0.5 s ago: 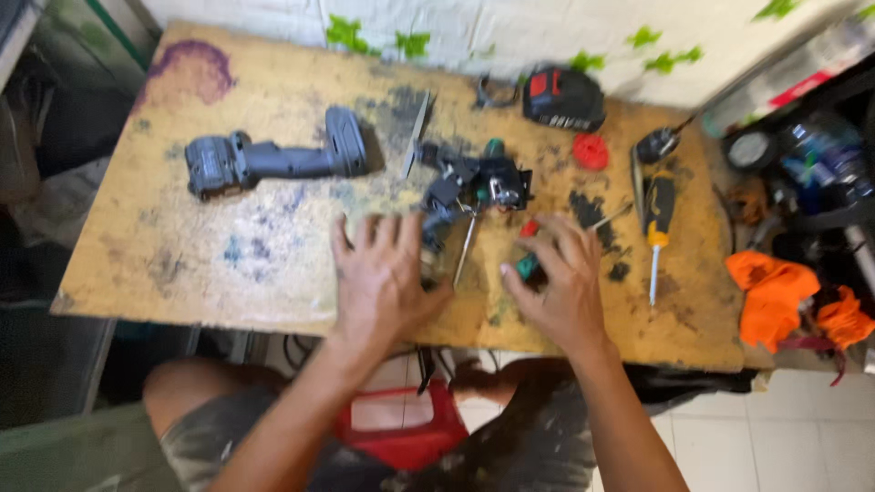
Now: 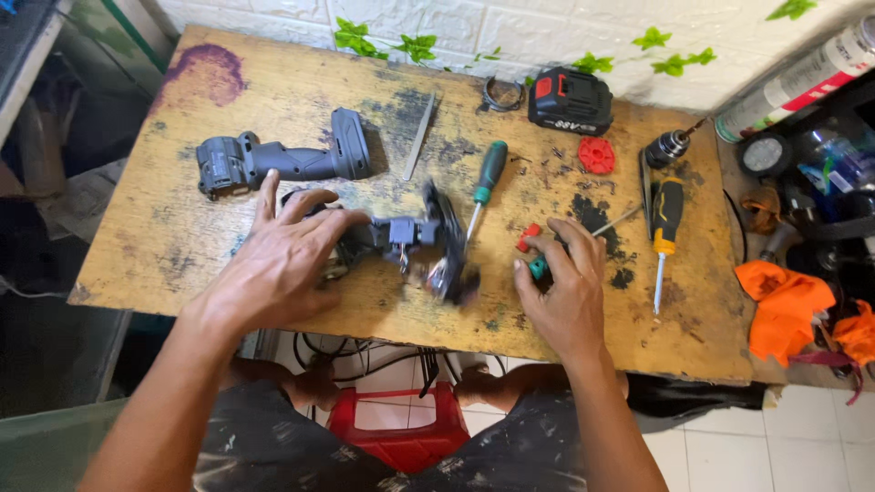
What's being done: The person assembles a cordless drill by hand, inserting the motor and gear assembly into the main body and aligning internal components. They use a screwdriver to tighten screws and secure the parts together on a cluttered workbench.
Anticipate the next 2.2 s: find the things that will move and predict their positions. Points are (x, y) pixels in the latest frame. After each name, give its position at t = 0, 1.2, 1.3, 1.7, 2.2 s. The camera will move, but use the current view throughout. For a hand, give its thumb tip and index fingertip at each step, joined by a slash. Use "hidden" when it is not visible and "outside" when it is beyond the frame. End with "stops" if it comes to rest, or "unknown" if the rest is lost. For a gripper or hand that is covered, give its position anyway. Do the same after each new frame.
opened drill body with motor, gearbox and wiring: (383, 239) (355, 262) (356, 260) (359, 252) (363, 253)
left hand: (330, 301)/(361, 220) (331, 229)/(340, 180) (339, 225)/(352, 179) (368, 214)/(398, 183) (387, 217)/(398, 188)
right hand: (521, 262)/(525, 241) (504, 246)/(504, 229) (505, 244)/(503, 227) (464, 242)/(479, 205) (409, 219)/(403, 183)

